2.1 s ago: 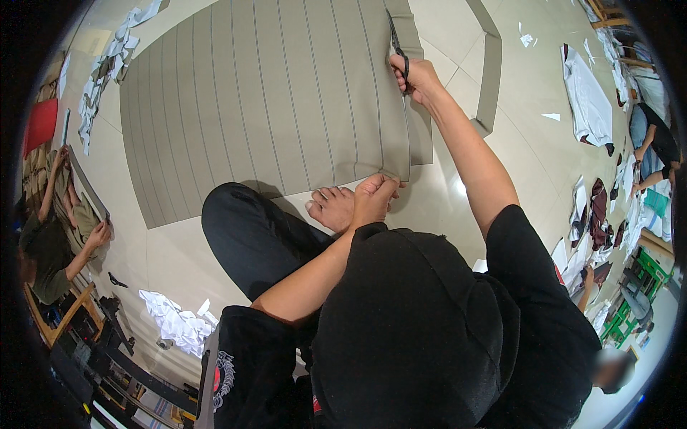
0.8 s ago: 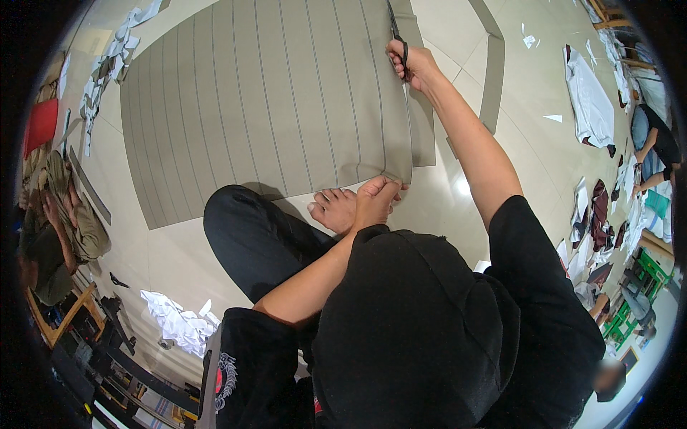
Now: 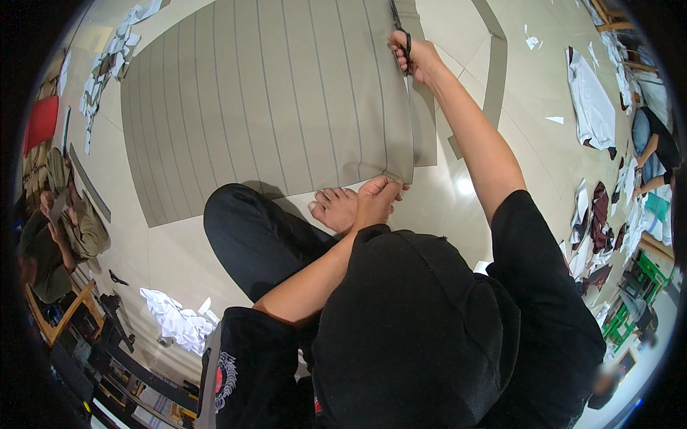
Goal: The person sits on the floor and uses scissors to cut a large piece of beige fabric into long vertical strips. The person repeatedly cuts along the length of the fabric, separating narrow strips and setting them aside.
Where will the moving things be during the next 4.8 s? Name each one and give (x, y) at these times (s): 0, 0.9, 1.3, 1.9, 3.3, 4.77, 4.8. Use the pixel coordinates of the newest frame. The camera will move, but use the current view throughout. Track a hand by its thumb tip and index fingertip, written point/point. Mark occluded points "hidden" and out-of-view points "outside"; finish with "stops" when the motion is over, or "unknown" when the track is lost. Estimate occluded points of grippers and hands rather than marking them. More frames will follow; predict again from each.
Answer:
black-handled scissors: (401, 30) (399, 28) (401, 30) (398, 21) (399, 16) (399, 10) (399, 10)
right hand: (389, 38)/(397, 48) (388, 38)/(397, 45) (388, 39)/(397, 46) (386, 28)/(396, 36) (384, 20)/(392, 28) (384, 14)/(392, 22) (384, 14)/(392, 22)

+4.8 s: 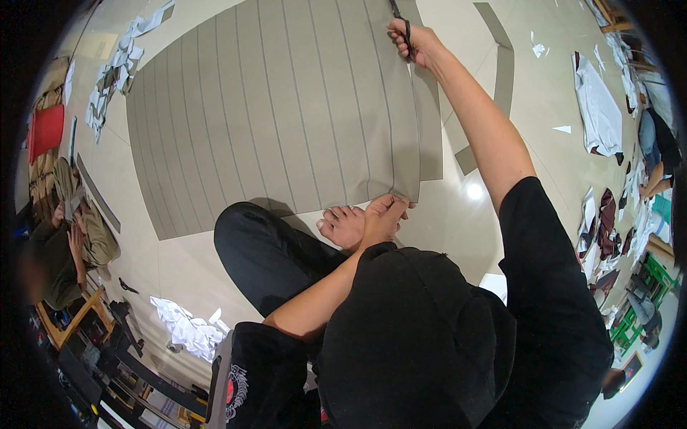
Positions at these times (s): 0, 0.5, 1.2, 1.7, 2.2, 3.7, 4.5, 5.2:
right hand: (388, 26)/(397, 34) (386, 28)/(396, 33) (384, 17)/(394, 26) (384, 18)/(392, 25) (384, 9)/(391, 19) (387, 6)/(396, 14) (384, 2)/(390, 11) (381, 3)/(384, 12)

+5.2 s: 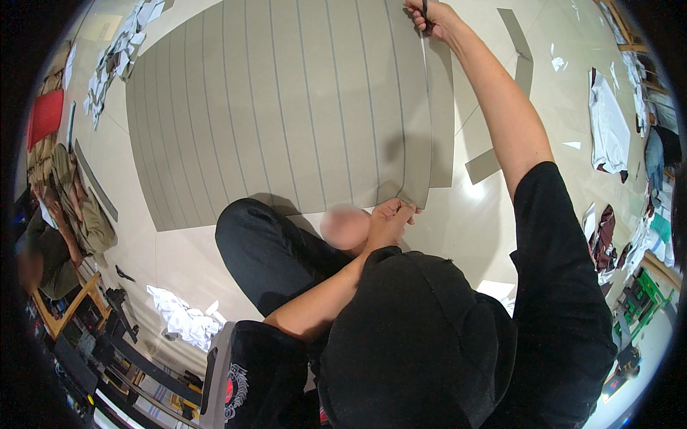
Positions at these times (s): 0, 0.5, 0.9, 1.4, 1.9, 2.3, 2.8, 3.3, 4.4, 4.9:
black-handled scissors: (425, 12) (446, 15) (510, 47) (493, 126) (447, 165) (482, 173) (463, 161) (378, 50) (468, 111) (440, 154)
large striped beige fabric sheet: (282, 106) (266, 106) (266, 106) (266, 106) (266, 106) (266, 106) (266, 106) (245, 111) (303, 84) (326, 75)
narrow beige fabric strip: (441, 102) (443, 98) (479, 99) (468, 132) (419, 175) (109, 61) (125, 76) stops
narrow beige fabric strip: (524, 83) (524, 83) (524, 83) (525, 121) (424, 216) (94, 73) hidden hidden hidden hidden
left hand: (413, 205)/(415, 211) (424, 213)/(430, 219) (417, 207)/(422, 209) (415, 190)/(416, 182) (419, 176)/(431, 172) (83, 108)/(92, 98) (307, 131)/(299, 111) (341, 158)/(324, 116) (227, 161)/(194, 154) (223, 167)/(181, 160)
right hand: outside/(403, 8) (440, 20)/(451, 23) (514, 69)/(520, 63) (504, 149)/(510, 139) (427, 201)/(434, 188) (466, 197)/(469, 194) (449, 188)/(456, 186) (382, 78)/(399, 64) (458, 130)/(481, 120) (437, 178)/(458, 167)

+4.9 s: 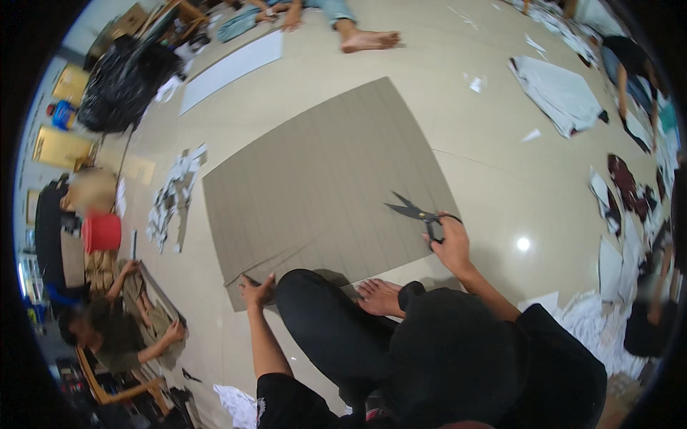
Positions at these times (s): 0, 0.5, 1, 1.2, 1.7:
black-handled scissors: (423, 216) (439, 235) (471, 303) (464, 302) (457, 290)
large striped beige fabric sheet: (325, 193) (335, 198) (349, 206) stops
left hand: (273, 276)/(240, 275) (262, 285)/(232, 281) (396, 254)/(398, 251) (421, 269)/(425, 270) (424, 268)/(427, 272)
right hand: (429, 235)/(441, 219) (434, 259)/(446, 253) (468, 313)/(470, 325) (461, 310)/(465, 322) (454, 301)/(457, 313)

